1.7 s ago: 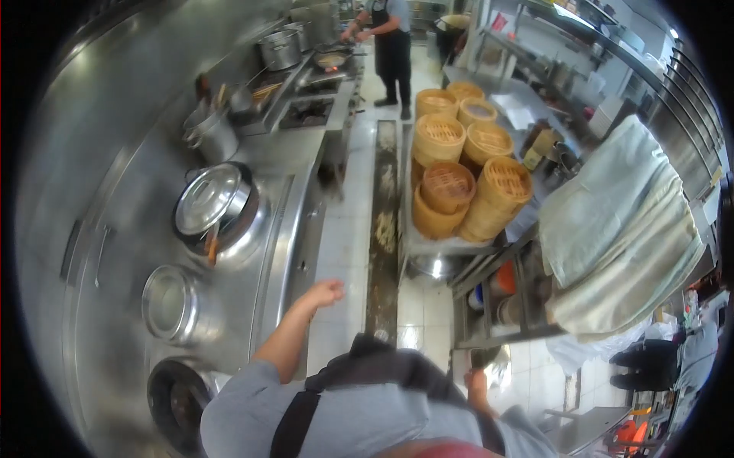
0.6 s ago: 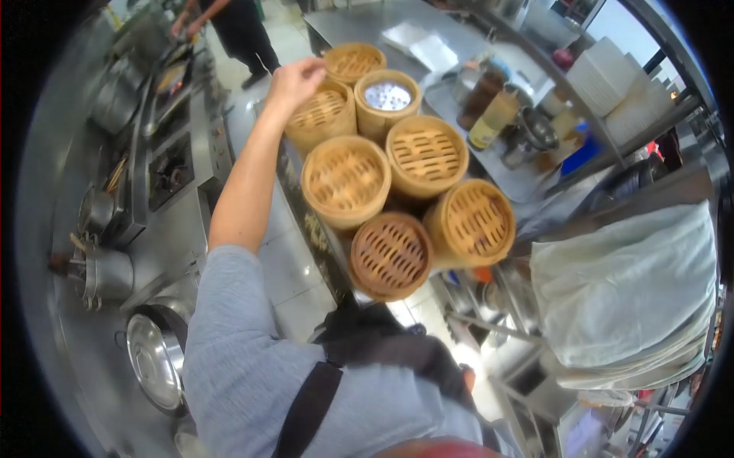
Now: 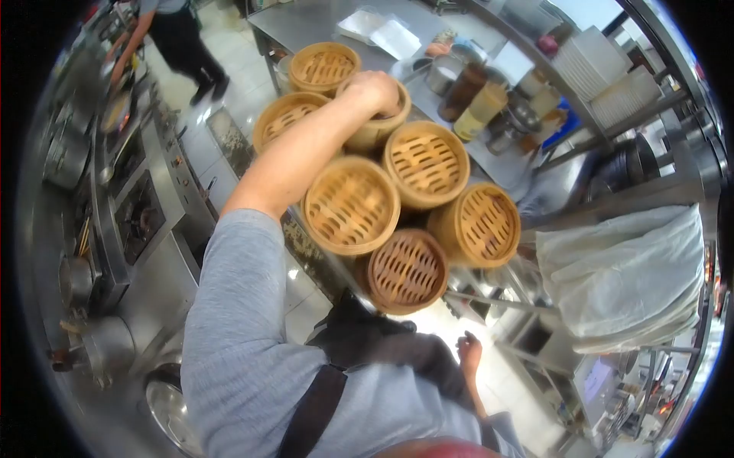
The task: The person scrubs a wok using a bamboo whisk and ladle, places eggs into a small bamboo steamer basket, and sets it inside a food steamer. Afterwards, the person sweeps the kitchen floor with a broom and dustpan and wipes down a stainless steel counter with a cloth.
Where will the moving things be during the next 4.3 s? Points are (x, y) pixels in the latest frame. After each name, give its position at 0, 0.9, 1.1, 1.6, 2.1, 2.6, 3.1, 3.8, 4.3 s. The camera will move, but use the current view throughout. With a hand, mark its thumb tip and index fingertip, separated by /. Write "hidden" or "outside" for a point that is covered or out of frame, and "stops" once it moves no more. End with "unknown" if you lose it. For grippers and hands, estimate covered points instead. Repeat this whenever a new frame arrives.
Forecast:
round perforated steamer liner: (384, 108) (386, 111) (387, 112) (380, 106) (377, 103) (377, 103) (377, 104) (374, 103) (344, 51)
left hand: (393, 105)/(382, 94) (401, 116)/(388, 104) (402, 122)/(389, 108) (375, 100)/(392, 93) (376, 94)/(389, 90) (377, 91)/(387, 87) (381, 93)/(389, 90) (373, 88)/(371, 86) (331, 36)/(326, 37)
right hand: (462, 339)/(466, 333) (442, 359)/(447, 356) (440, 360)/(444, 356) (429, 364)/(435, 363) (438, 361)/(442, 357) (433, 359)/(436, 355) (435, 358)/(438, 354) (433, 354)/(436, 349) (439, 362)/(444, 357)

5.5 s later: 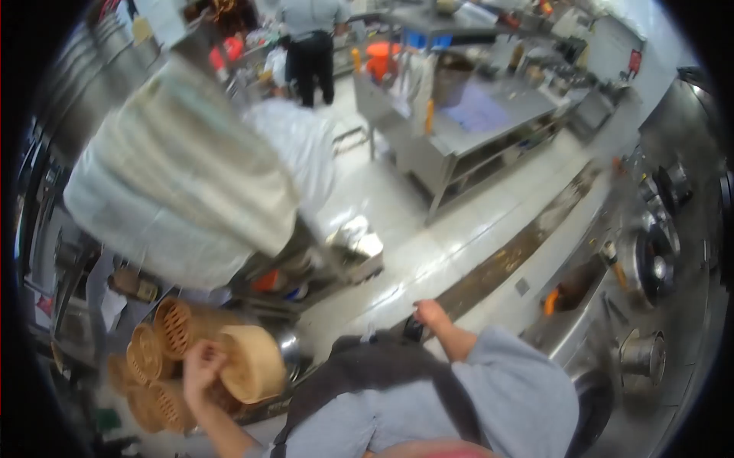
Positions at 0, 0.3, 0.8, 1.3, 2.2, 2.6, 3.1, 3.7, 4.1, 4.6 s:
small bamboo steamer basket: (249, 363) (373, 287) (399, 223) (388, 124) (347, 97) (321, 82) (317, 50) (316, 60) (350, 57) (363, 33)
left hand: (221, 356)/(214, 347) (348, 291)/(342, 287) (382, 227)/(378, 227) (373, 125)/(368, 128) (340, 104)/(338, 107) (314, 87)/(311, 88) (305, 52)/(300, 54) (290, 66)/(288, 68) (296, 41)/(295, 42) (335, 24)/(335, 24)
right hand: (417, 311)/(418, 307) (488, 279)/(490, 277) (476, 256)/(478, 256) (469, 172)/(470, 170) (400, 61)/(392, 55) (357, 53)/(356, 52) (330, 25)/(332, 23) (318, 55)/(317, 52) (349, 48)/(352, 47) (363, 27)/(366, 26)

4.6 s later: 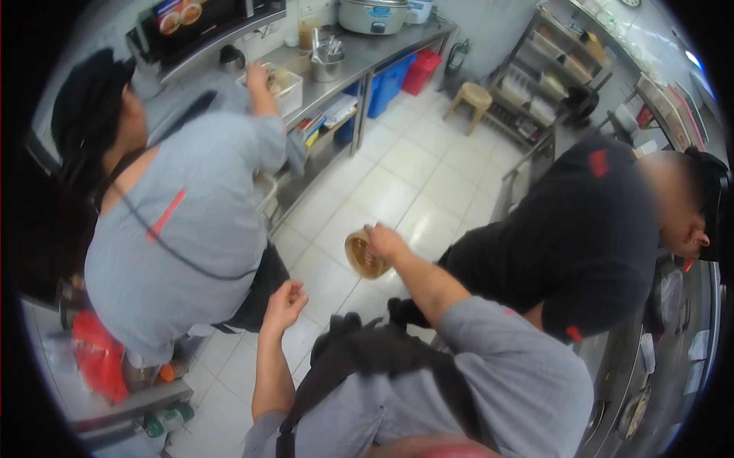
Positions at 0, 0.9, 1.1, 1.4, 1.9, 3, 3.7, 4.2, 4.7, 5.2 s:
small bamboo steamer basket: (367, 253) (456, 193) (465, 203) (476, 172) (503, 144) (539, 113) (534, 110) (534, 107) (537, 112) (541, 114)
left hand: (306, 296)/(301, 285) (390, 109)/(389, 107) (418, 93)/(418, 92) (336, 141)/(331, 142) (385, 136)/(383, 140) (503, 87)/(501, 86) (518, 99)/(518, 96) (526, 95)/(526, 92) (538, 110)/(542, 112) (549, 113)/(550, 109)
right hand: (370, 246)/(369, 230) (463, 185)/(465, 182) (474, 196)/(475, 195) (481, 169)/(484, 170) (510, 142)/(512, 144) (545, 115)/(546, 119) (539, 112)/(539, 119) (539, 109)/(539, 116) (541, 116)/(541, 121) (544, 118)/(546, 122)

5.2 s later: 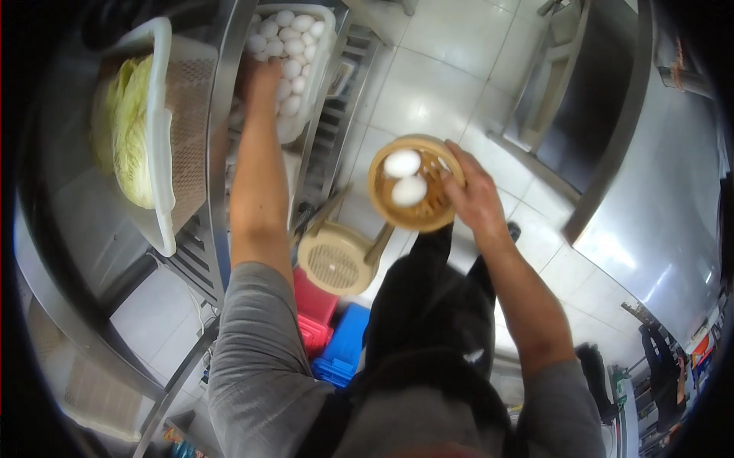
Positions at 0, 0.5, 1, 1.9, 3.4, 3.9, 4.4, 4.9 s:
small bamboo steamer basket: (415, 183) (439, 216) (431, 234) (584, 441) (637, 406) (649, 410) (648, 405) (652, 402)
white egg: (403, 164) (429, 192) (420, 207) (597, 435) (637, 406) (650, 410) (644, 409) (651, 404)
white egg: (408, 191) (428, 221) (420, 239) (576, 445) (631, 410) (644, 413) (644, 407) (649, 405)
white egg: hidden hidden (258, 104) (595, 451) (639, 403) (650, 408) (649, 403) (653, 401)
left hand: (274, 49)/(246, 47) (257, 59)/(244, 66) (257, 105)/(253, 103) (589, 453)/(608, 445) (665, 352)/(667, 343) (668, 375)/(669, 370) unknown
right hand: (446, 171)/(452, 142) (472, 206)/(479, 177) (468, 222)/(478, 192) (599, 441)/(617, 420) (633, 413)/(632, 409) (644, 417)/(643, 414) (643, 411)/(642, 409) (649, 408)/(648, 407)

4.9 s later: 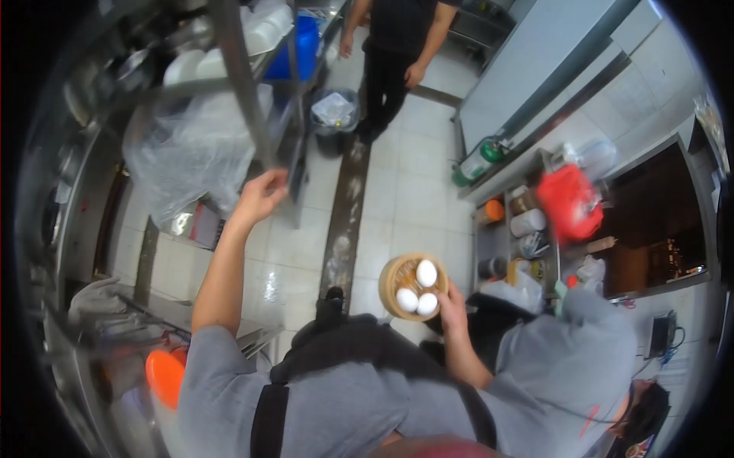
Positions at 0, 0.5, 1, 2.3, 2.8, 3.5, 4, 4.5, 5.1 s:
small bamboo steamer basket: (414, 286) (459, 193) (477, 124) (464, 34) (457, 21) outside outside outside outside
white egg: (427, 274) (467, 186) (482, 120) (465, 33) (459, 21) outside outside outside outside
white egg: (427, 303) (470, 207) (484, 133) (472, 37) (463, 24) outside outside outside outside
white egg: (407, 300) (453, 202) (472, 128) (464, 36) (458, 23) outside outside outside outside
left hand: (284, 191)/(284, 172) (368, 95)/(368, 86) (351, 99)/(348, 98) (412, 91)/(410, 94) (409, 59)/(407, 61) (396, 35)/(393, 38) outside outside outside
right hand: (435, 289)/(440, 274) (477, 193)/(476, 185) (491, 125)/(490, 124) (472, 34)/(470, 34) (463, 20)/(460, 20) outside outside outside outside

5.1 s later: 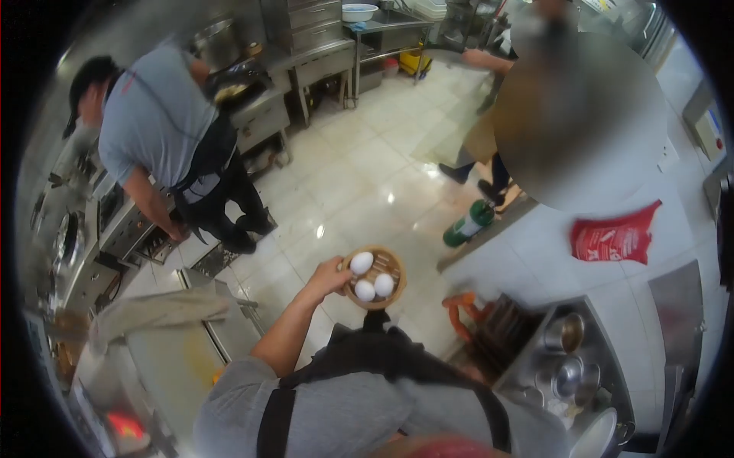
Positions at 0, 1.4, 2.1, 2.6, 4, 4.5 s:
small bamboo steamer basket: (372, 277) (346, 85) (334, 63) (326, 50) (323, 60) (317, 52)
white egg: (361, 262) (342, 80) (334, 60) (325, 47) (319, 59) (314, 50)
white egg: (383, 284) (355, 85) (342, 62) (333, 48) (329, 59) (324, 51)
white egg: (365, 290) (347, 89) (336, 66) (330, 51) (328, 61) (322, 53)
stainless steel steamer drawer: (318, 39) (318, 39) (318, 39) (318, 39) (327, 38) (337, 42)
left hand: (350, 270)/(348, 263) (334, 82)/(330, 88) (325, 63)/(320, 68) (320, 48)/(313, 54) (319, 59)/(312, 65) (312, 50)/(306, 56)
right hand: (453, 366)/(460, 366) (449, 169)/(455, 174) (366, 56)/(368, 57) (371, 64)/(374, 66) (336, 38)/(336, 41) (346, 42)/(346, 44)

